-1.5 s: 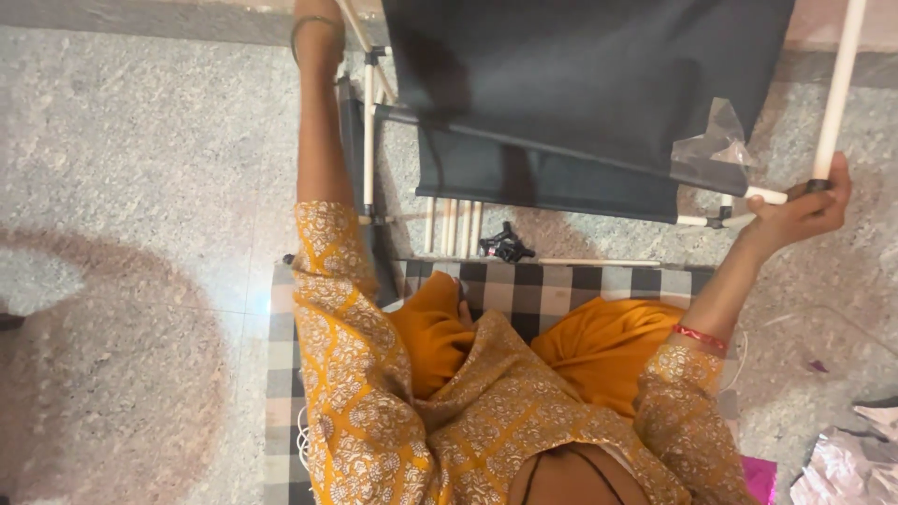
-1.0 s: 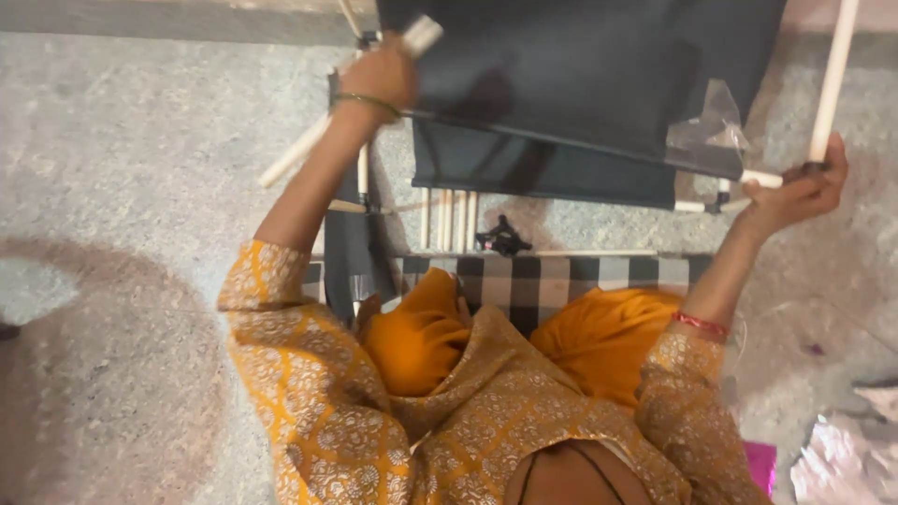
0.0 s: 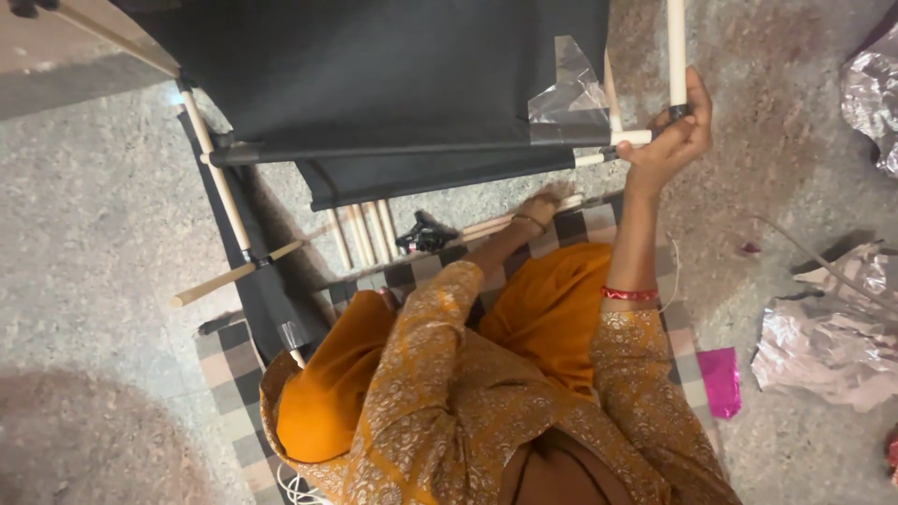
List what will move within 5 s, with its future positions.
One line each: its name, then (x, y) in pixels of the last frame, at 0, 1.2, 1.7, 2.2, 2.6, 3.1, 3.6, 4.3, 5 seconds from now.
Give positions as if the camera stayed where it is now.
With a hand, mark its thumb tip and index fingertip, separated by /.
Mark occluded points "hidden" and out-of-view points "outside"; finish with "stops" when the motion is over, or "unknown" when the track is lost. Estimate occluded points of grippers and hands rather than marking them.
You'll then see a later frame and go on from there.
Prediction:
white plastic rod: (519, 217) hidden hidden hidden (493, 165) stops
black fabric shelf panel: (407, 70) (367, 46) (364, 42) (354, 37) (360, 14) outside outside outside (293, 7)
black plastic connector: (673, 118) (656, 130) (658, 131) (660, 129) (672, 130) (638, 146) stops
white plastic rod: (676, 49) (650, 11) (648, 3) (653, 4) outside outside outside outside (648, 10)
left hand: (561, 202)/(579, 190) (607, 131)/(617, 110) (623, 132)/(623, 110) (622, 138)/(616, 107) (564, 123)/(581, 98) outside outside outside outside
right hand: (686, 113)/(690, 70) (679, 125)/(661, 64) (677, 131)/(661, 62) (681, 131)/(671, 67) (694, 114)/(678, 62) outside outside outside outside

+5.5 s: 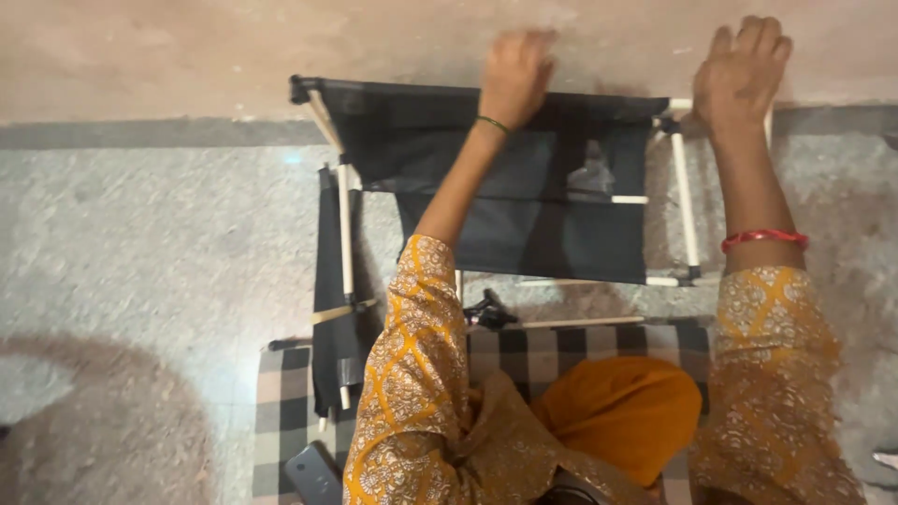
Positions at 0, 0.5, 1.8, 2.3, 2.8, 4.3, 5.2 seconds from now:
black fabric shelf panel: (491, 143) (479, 152) (473, 153) (474, 160) (471, 160) (543, 142) (614, 218)
white plastic rod: (769, 126) (642, 162) stops
left hand: (549, 66)/(548, 36) (306, 76)/(292, 71) (314, 77)/(320, 70) (322, 75)/(320, 69) (327, 73)/(324, 66) (473, 164)/(469, 146) (525, 267)/(519, 256)
right hand: (722, 61)/(730, 40) (433, 120)/(436, 92) (431, 115)/(452, 105) (436, 116)/(456, 113) (437, 119)/(454, 119) (664, 161)/(737, 82) (665, 292)/(681, 274)

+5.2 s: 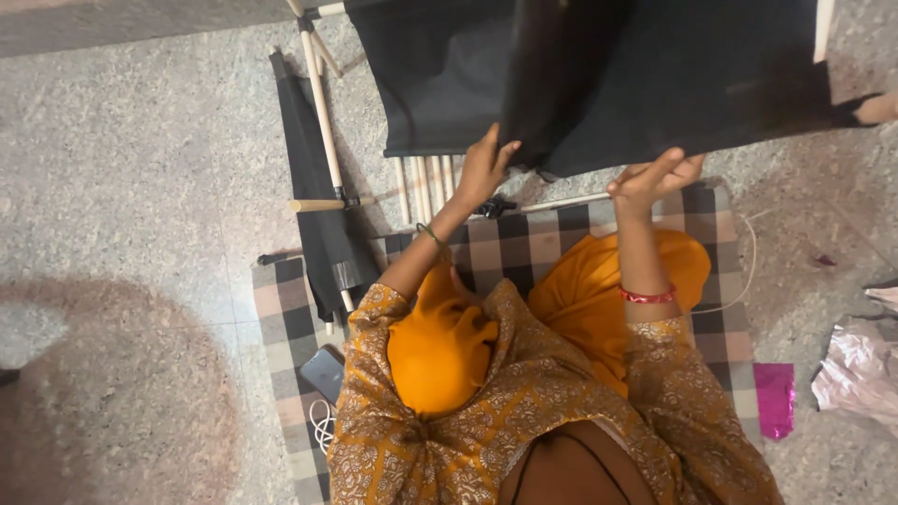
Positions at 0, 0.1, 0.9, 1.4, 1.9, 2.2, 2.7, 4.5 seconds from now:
black fabric shelf panel: (631, 77) (631, 77) (568, 60) (178, 213) (285, 218) (304, 216) stops
left hand: (515, 143)/(506, 129) (519, 147)/(509, 134) (493, 181)/(478, 129) (226, 237)/(174, 224) (307, 225)/(267, 214) (236, 45)/(193, 18) outside outside
right hand: (674, 157)/(692, 133) (668, 161)/(684, 140) (605, 149)/(615, 70) (633, 143)/(632, 132) (609, 157)/(602, 148) (574, 156)/(566, 149) outside outside

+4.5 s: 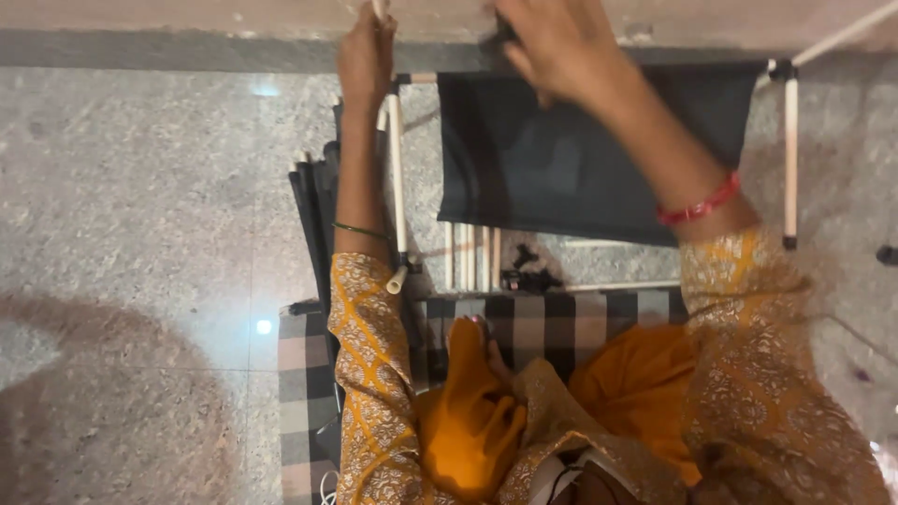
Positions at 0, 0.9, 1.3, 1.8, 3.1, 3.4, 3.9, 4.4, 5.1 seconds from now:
black plastic connector: (498, 39) (587, 273) (643, 282) hidden hidden hidden hidden hidden hidden
black plastic connector: (888, 255) (888, 255) (888, 255) outside hidden (877, 218) (878, 235) hidden hidden
left hand: (389, 21)/(377, 12) (379, 285)/(420, 267) (484, 282)/(467, 255) (895, 168)/(867, 174) (839, 224)/outside (846, 235)/(884, 213) (833, 233)/(864, 241) (848, 214)/(838, 199) (863, 235)/(834, 213)
right hand: (521, 73)/(515, 37) (571, 272)/(577, 256) (890, 272)/outside (881, 214)/outside (763, 221)/(811, 201) (800, 204)/(836, 201) (801, 200)/(823, 196) (801, 197)/(808, 189) (800, 192)/(826, 191)

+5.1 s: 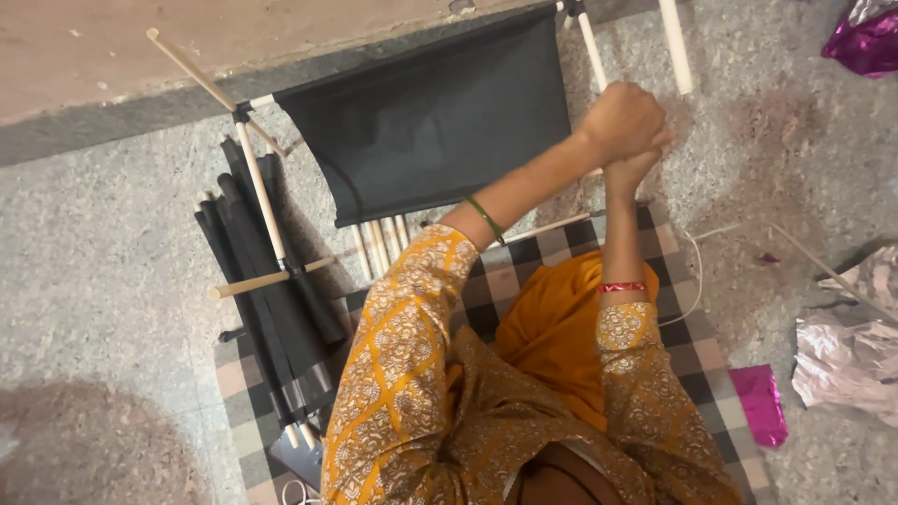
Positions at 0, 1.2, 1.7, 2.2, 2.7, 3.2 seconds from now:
white plastic rod: (675, 42) (675, 42) (675, 42) (675, 42) (671, 50) outside
left hand: (657, 145)/(631, 133) (652, 113)/(631, 123) (471, 248)/(468, 235) (519, 203)/(520, 180) (686, 92)/(690, 34) outside
right hand: (611, 120)/(632, 113) (604, 128)/(633, 115) (650, 142)/(646, 138) (655, 146)/(650, 138) (641, 143)/(649, 125) outside

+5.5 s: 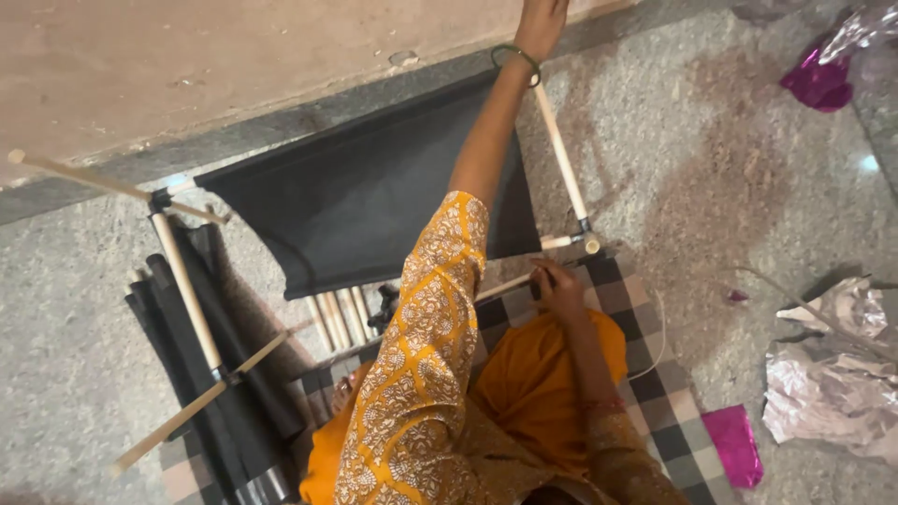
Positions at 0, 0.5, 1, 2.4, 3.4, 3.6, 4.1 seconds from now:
white plastic rod: (512, 283) (527, 244) hidden hidden hidden hidden (454, 247)
black plastic connector: hidden outside hidden (421, 288) stops
white plastic rod: hidden hidden hidden (563, 19) outside outside outside
right hand: (535, 270)/(532, 263) (515, 265)/(517, 269) (528, 268)/(527, 277) (565, 21)/(568, 10) outside outside outside

